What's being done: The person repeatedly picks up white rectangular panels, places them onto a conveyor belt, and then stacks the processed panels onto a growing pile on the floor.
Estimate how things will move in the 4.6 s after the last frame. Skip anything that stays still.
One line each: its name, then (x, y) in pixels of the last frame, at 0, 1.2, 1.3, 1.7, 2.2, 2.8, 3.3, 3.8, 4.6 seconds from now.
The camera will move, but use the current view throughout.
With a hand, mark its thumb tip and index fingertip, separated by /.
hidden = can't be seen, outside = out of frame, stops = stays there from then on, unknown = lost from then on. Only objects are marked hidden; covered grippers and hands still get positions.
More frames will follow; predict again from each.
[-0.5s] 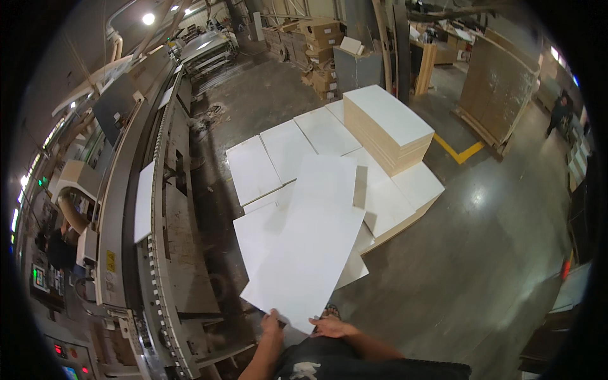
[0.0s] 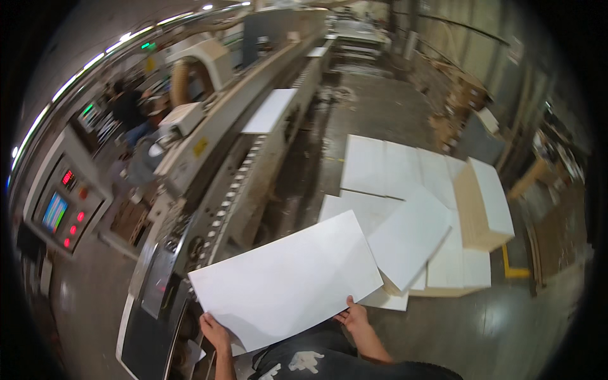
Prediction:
white rectangular panel: (287, 280) (180, 308) (180, 307) (195, 301) (202, 274) (203, 236) (269, 100) stops
left hand: (207, 313)/(212, 315) (162, 357)/(166, 361) (161, 357)/(164, 361) (167, 357)/(171, 363) (173, 333)/(172, 343) (182, 282)/(173, 304) (170, 277)/(157, 277) (216, 286)/(202, 273) (282, 317)/(272, 302)
right hand: (350, 295)/(345, 297) (214, 283)/(220, 285) (214, 284)/(220, 285) (231, 283)/(245, 284) (232, 247)/(238, 245) (237, 216)/(241, 227) (221, 226)/(214, 241) (325, 305)/(323, 308) (384, 290)/(394, 294)

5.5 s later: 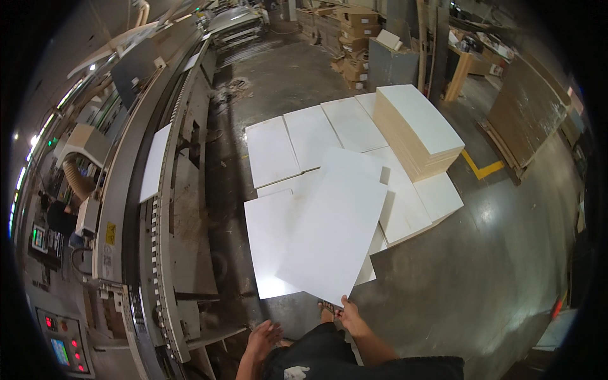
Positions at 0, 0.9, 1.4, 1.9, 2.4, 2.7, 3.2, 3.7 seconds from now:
white rectangular panel: (333, 231) (206, 355) outside (164, 377) (155, 349) (154, 334) (154, 311) (137, 296)
left hand: (266, 324)/(271, 323) outside outside outside outside outside (174, 354)/(178, 358) (174, 358)/(179, 359)
right hand: (342, 296)/(337, 300) (274, 307)/(272, 309) (192, 345)/(198, 345) (186, 337)/(195, 337) (185, 316)/(199, 309) (178, 301)/(190, 295) (168, 271)/(174, 282) (155, 303)/(163, 315)

